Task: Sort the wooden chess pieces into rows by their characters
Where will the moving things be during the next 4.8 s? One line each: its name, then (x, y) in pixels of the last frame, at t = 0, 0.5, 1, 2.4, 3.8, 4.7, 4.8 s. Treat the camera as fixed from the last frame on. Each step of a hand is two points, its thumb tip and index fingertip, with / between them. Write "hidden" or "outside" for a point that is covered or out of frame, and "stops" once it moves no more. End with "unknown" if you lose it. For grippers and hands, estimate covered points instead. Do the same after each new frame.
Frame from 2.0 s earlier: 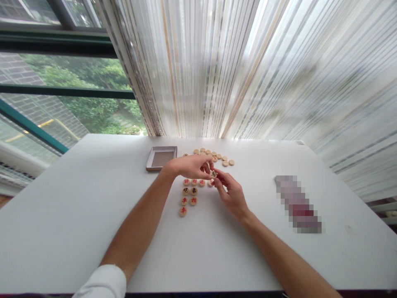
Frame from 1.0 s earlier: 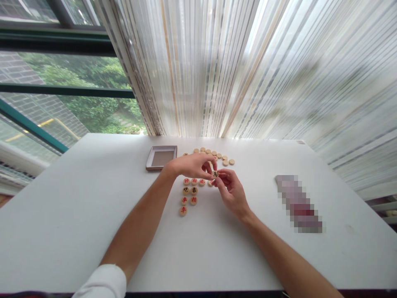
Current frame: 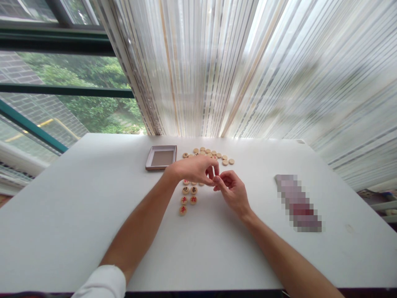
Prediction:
left hand: (215, 185)/(216, 179) (214, 185)/(215, 177) (215, 182)/(214, 174) (219, 178)/(213, 176) (217, 177)/(218, 175) (218, 180)/(217, 177) (219, 181)/(217, 177)

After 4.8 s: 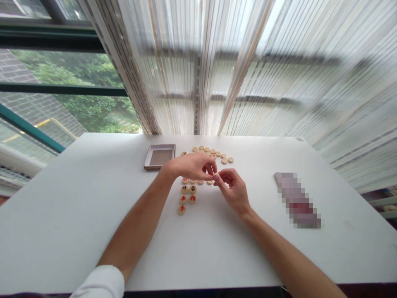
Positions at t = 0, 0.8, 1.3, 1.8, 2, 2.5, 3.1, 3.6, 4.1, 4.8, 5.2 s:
left hand: (217, 179)/(215, 176) (217, 174)/(214, 173) (219, 179)/(212, 175) (222, 182)/(207, 179) (222, 180)/(208, 180) (218, 177)/(207, 182) (215, 177)/(210, 182) (211, 179)/(210, 180) (212, 182)/(209, 181) (207, 182)/(207, 181) (206, 182)/(206, 181)
right hand: (216, 178)/(219, 176) (216, 179)/(217, 171) (213, 181)/(216, 172) (214, 181)/(217, 173) (214, 181)/(217, 173) (213, 181)/(217, 173) (214, 181)/(218, 172) (215, 181)/(217, 172) (214, 181)/(216, 177) (216, 181)/(214, 176) (212, 186)/(212, 179)

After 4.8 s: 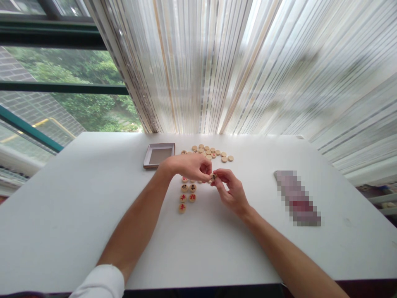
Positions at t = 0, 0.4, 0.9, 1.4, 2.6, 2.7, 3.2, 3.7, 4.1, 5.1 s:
round wooden chess piece with black character: (213, 176) (212, 178) (217, 174) (206, 184) (201, 188) stops
left hand: (207, 180)/(208, 179) (207, 181)/(206, 180) (214, 175)/(211, 174) (206, 171)/(205, 169) (203, 173)/(201, 172) (203, 174)/(201, 173) (202, 179)/(201, 178) (203, 180)/(201, 176) (202, 180)/(201, 178) (193, 167)/(196, 159)
right hand: (216, 179)/(214, 174) (212, 185)/(212, 178) (216, 179)/(217, 172) (208, 189)/(206, 183) (203, 193)/(202, 187) (203, 193)/(202, 187) (211, 183)/(210, 179) (211, 182)/(209, 177) (211, 182)/(209, 177) (216, 176)/(212, 171)

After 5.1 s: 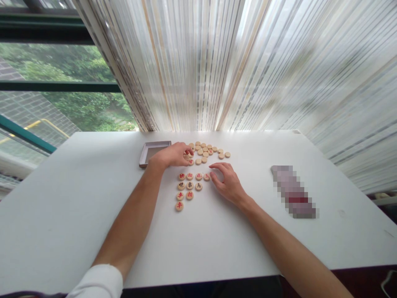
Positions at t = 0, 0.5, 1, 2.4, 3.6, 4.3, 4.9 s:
left hand: (190, 164)/(193, 157) (192, 151)/(193, 147) (197, 148)/(193, 150) (209, 161)/(212, 157) (194, 163)/(193, 160) (218, 167)/(211, 168) (215, 166)/(213, 169)
right hand: (213, 173)/(209, 168) (213, 173)/(209, 168) (213, 173)/(210, 168) (219, 165)/(217, 157) (216, 168)/(217, 159) (214, 170)/(215, 161) (215, 170)/(214, 162)

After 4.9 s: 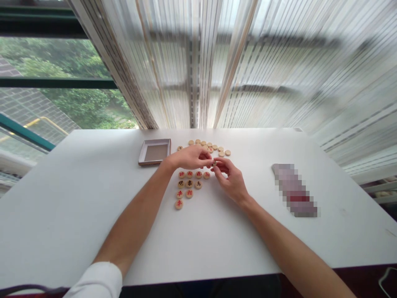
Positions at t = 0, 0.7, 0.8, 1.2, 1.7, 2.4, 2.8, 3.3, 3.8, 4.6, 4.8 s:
left hand: (215, 164)/(212, 167) (214, 166)/(214, 161) (215, 166)/(214, 161) (215, 166)/(214, 160) (214, 166)/(213, 161) (213, 166)/(213, 161) (213, 166)/(212, 161) (212, 166)/(212, 162) (201, 182)/(200, 168) stops

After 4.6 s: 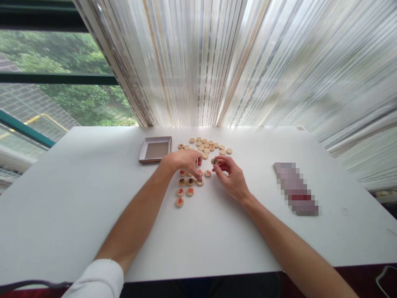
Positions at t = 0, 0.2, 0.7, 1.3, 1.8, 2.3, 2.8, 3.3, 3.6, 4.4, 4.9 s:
round wooden chess piece with black character: (215, 161) (215, 162) (215, 161) (212, 179) (213, 212) (207, 216) (208, 214) (208, 216) (211, 220) (210, 223) (209, 218)
left hand: (200, 181)/(199, 167) (201, 180)/(199, 166) (204, 167)/(197, 164) (206, 202)/(205, 194) (210, 221)/(210, 209) (210, 222)/(211, 208) (209, 221)/(209, 212) (208, 221)/(210, 208) (210, 226)/(214, 215) (212, 229)/(213, 219) (209, 227)/(211, 213)
right hand: (215, 166)/(215, 159) (215, 166)/(215, 159) (216, 165)/(216, 158) (214, 186)/(214, 176) (216, 218)/(213, 206) (215, 220)/(209, 211) (214, 219)/(210, 211) (214, 220)/(211, 212) (212, 222)/(211, 216) (216, 218)/(213, 220) (216, 224)/(211, 213)

